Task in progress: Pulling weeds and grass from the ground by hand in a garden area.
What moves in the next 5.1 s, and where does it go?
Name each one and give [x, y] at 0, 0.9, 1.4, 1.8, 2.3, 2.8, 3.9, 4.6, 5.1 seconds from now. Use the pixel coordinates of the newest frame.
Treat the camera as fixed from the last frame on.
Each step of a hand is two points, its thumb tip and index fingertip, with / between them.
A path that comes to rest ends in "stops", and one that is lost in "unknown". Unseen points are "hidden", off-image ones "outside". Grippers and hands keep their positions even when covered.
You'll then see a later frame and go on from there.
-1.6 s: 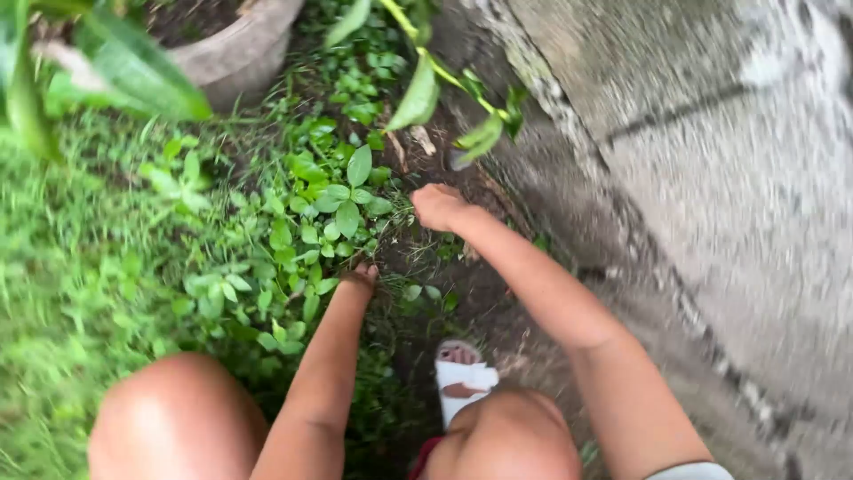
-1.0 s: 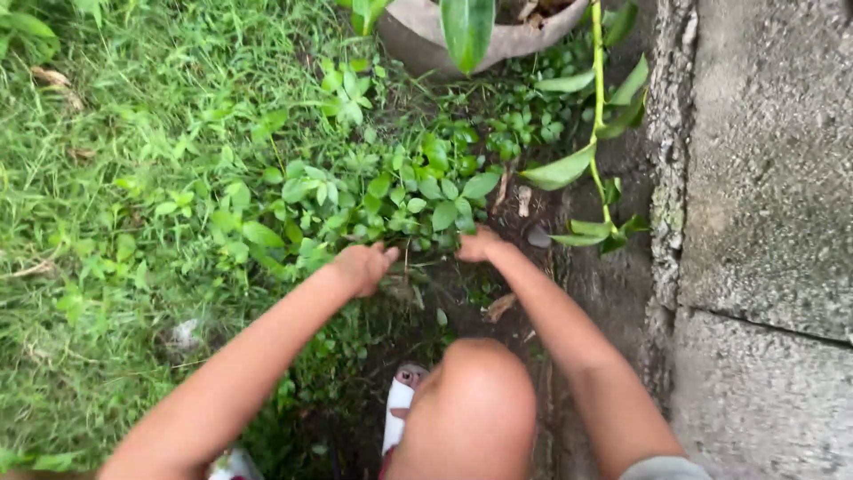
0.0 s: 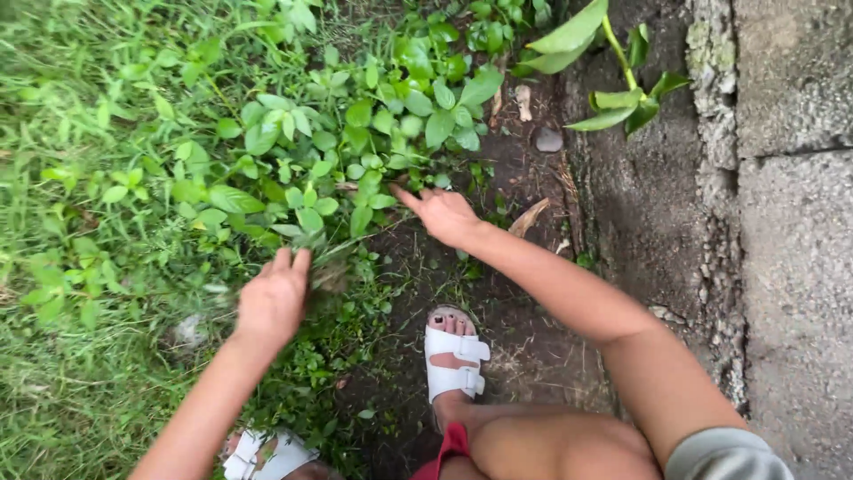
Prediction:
bunch of grass and weeds: [320, 271] [299, 268] [300, 268] stops
left hand: [295, 287]/[301, 263] [300, 289]/[275, 256] [301, 290]/[277, 256] stops
right hand: [428, 215]/[397, 189] [427, 199]/[423, 189] [476, 227]/[478, 223] [442, 199]/[448, 194] [439, 185]/[436, 176] [507, 199]/[510, 201] [455, 211]/[457, 216] [410, 150]/[398, 136] [418, 182]/[413, 180]

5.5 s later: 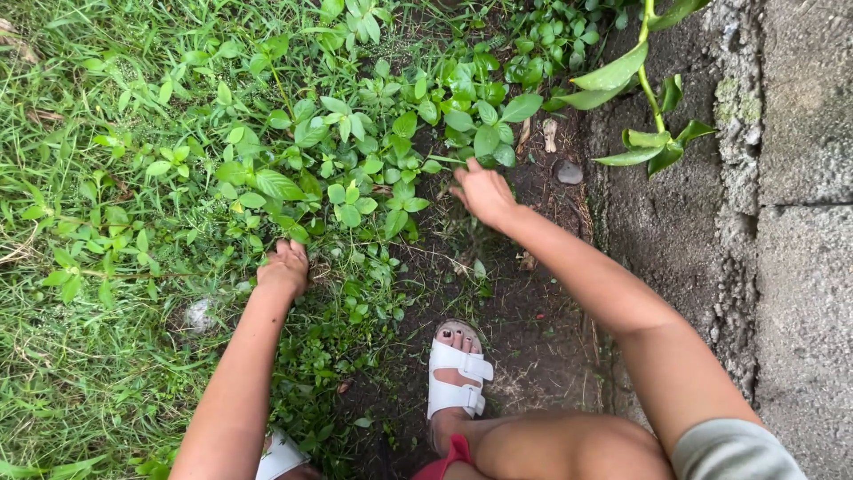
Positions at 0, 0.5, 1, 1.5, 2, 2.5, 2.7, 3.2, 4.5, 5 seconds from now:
broad-leaved weed plant: [493, 128] [507, 137] [498, 173] [509, 119] [516, 105] [522, 185] [505, 169] [481, 103] [505, 129] [490, 92]
left hand: [310, 287]/[294, 256] [303, 268]/[293, 258] [297, 266]/[293, 257] [304, 280]/[292, 257] [305, 284]/[292, 260] [298, 265]/[293, 258] [297, 262]/[293, 258] stops
right hand: [457, 198]/[462, 190] [493, 170]/[492, 172] [488, 229]/[482, 226] [481, 152]/[465, 138] [494, 144]/[497, 144] [510, 236]/[513, 229] [486, 210]/[488, 207] [467, 137]/[456, 109] [487, 149]/[489, 142] [478, 121]/[465, 91]

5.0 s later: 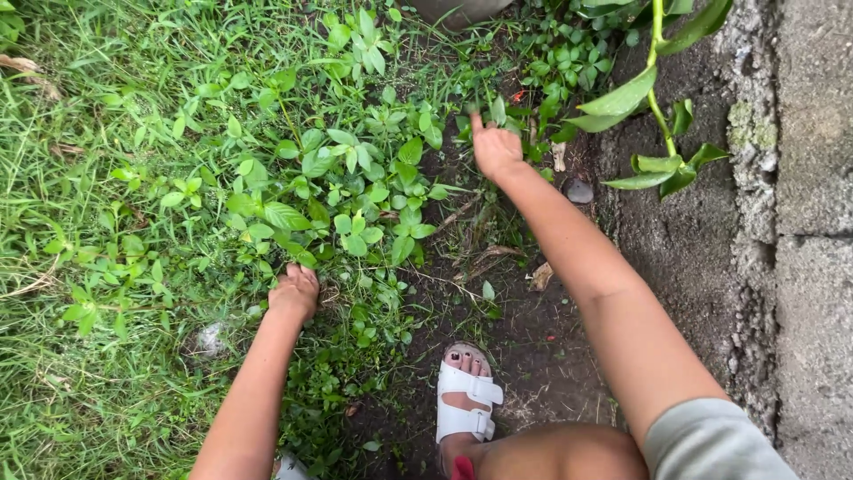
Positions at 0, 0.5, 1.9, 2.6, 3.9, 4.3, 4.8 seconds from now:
bunch of grass and weeds: [324, 288] [325, 288] [349, 235] [379, 142] [362, 200] [362, 202] [381, 170]
broad-leaved weed plant: [498, 117] [507, 139] hidden hidden hidden hidden hidden
left hand: [309, 279]/[307, 284] [310, 275]/[308, 282] [361, 242]/[360, 243] [379, 161]/[374, 150] [338, 214]/[341, 194] [337, 214]/[339, 192] [371, 189]/[391, 166]
right hand: [487, 144]/[474, 114] [487, 165]/[484, 159] [500, 143]/[499, 140] [517, 185]/[511, 176] [408, 151]/[391, 127] [414, 157]/[413, 151] [471, 183]/[464, 177]

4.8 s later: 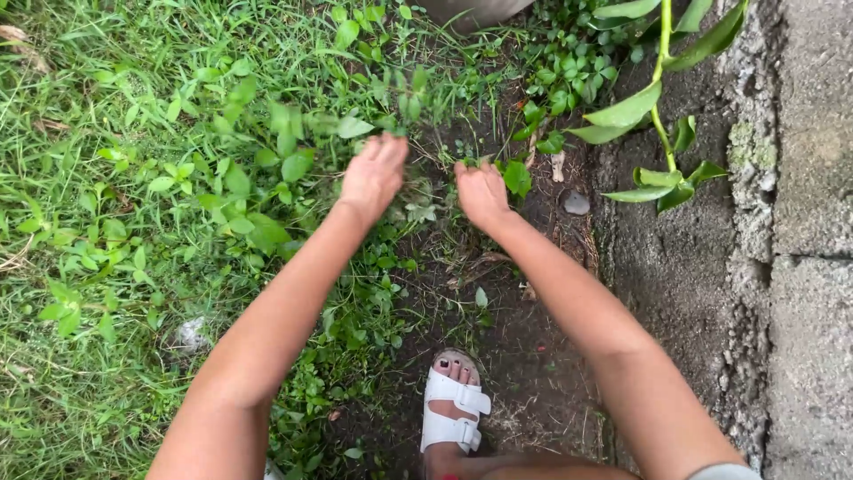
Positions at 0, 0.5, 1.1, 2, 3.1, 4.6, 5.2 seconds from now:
bunch of grass and weeds: [380, 167] [387, 158] [376, 152] [370, 173] [369, 177] [360, 179] [359, 177]
left hand: [369, 185]/[391, 163] [373, 149]/[395, 94] [362, 145]/[349, 145] [354, 173]/[349, 170] [352, 176]/[350, 174] [345, 176]/[340, 175] [344, 176]/[338, 176]
right hand: [469, 186]/[462, 180] [425, 147]/[405, 122] [448, 151]/[444, 141] [466, 157]/[472, 150] [447, 143]/[455, 139] [481, 127]/[477, 117] [485, 115]/[483, 114]

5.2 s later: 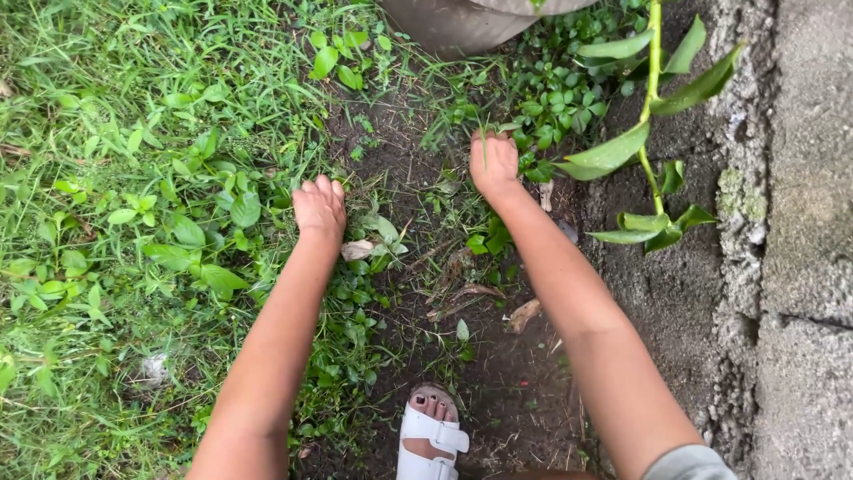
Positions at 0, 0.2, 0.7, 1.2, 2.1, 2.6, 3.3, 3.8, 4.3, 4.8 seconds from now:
bunch of grass and weeds: [349, 205] [354, 187] [436, 165] [443, 123] [421, 204] [415, 202] [414, 197] stops
handful of small-leaved weeds: [557, 101] [557, 101] [557, 101] [557, 101] [557, 101] [557, 101] [541, 95] [548, 131] [552, 97] [555, 125]
left hand: [334, 204]/[328, 204] [349, 193]/[346, 187] [445, 160]/[485, 134] [440, 129]/[444, 109] [413, 215]/[416, 206] [408, 211]/[412, 208] [407, 208]/[412, 203] stops
right hand: [481, 145]/[479, 143] [497, 165]/[495, 164] [499, 188]/[497, 181] [500, 198]/[496, 190] [511, 207]/[516, 194] [506, 135]/[498, 112] [512, 128]/[512, 124] [523, 168]/[517, 158] [535, 127]/[534, 106] [530, 143]/[531, 144]

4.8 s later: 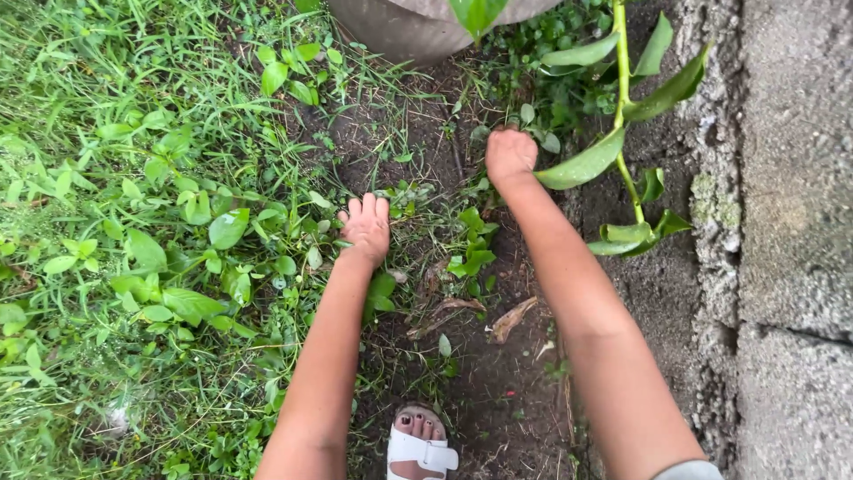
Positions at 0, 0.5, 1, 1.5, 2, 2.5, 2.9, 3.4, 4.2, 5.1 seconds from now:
bunch of grass and weeds: [384, 208] [387, 208] [385, 208] [378, 204] [373, 225] [307, 247] [339, 234] [336, 235] [340, 235] [339, 244]
handful of small-leaved weeds: [525, 128] [531, 147] [523, 138] [519, 144] [524, 208] [467, 323] [490, 256] [512, 203] [514, 227] [483, 255]
left hand: [378, 220]/[383, 213] [381, 222]/[385, 212] [380, 221]/[386, 214] [372, 216]/[378, 210] [359, 248]/[372, 233] [285, 259]/[294, 230] [322, 248]/[325, 218] [321, 255]/[314, 214] [326, 253]/[316, 219] [363, 267]/[350, 227]
right hand: [501, 147]/[503, 147] [506, 175]/[507, 136] [519, 132]/[524, 101] [507, 145]/[508, 149] [498, 217]/[495, 216] [464, 337]/[467, 334] [462, 302]/[469, 284] [471, 219]/[465, 203] [479, 248]/[481, 206] [411, 304]/[434, 253]

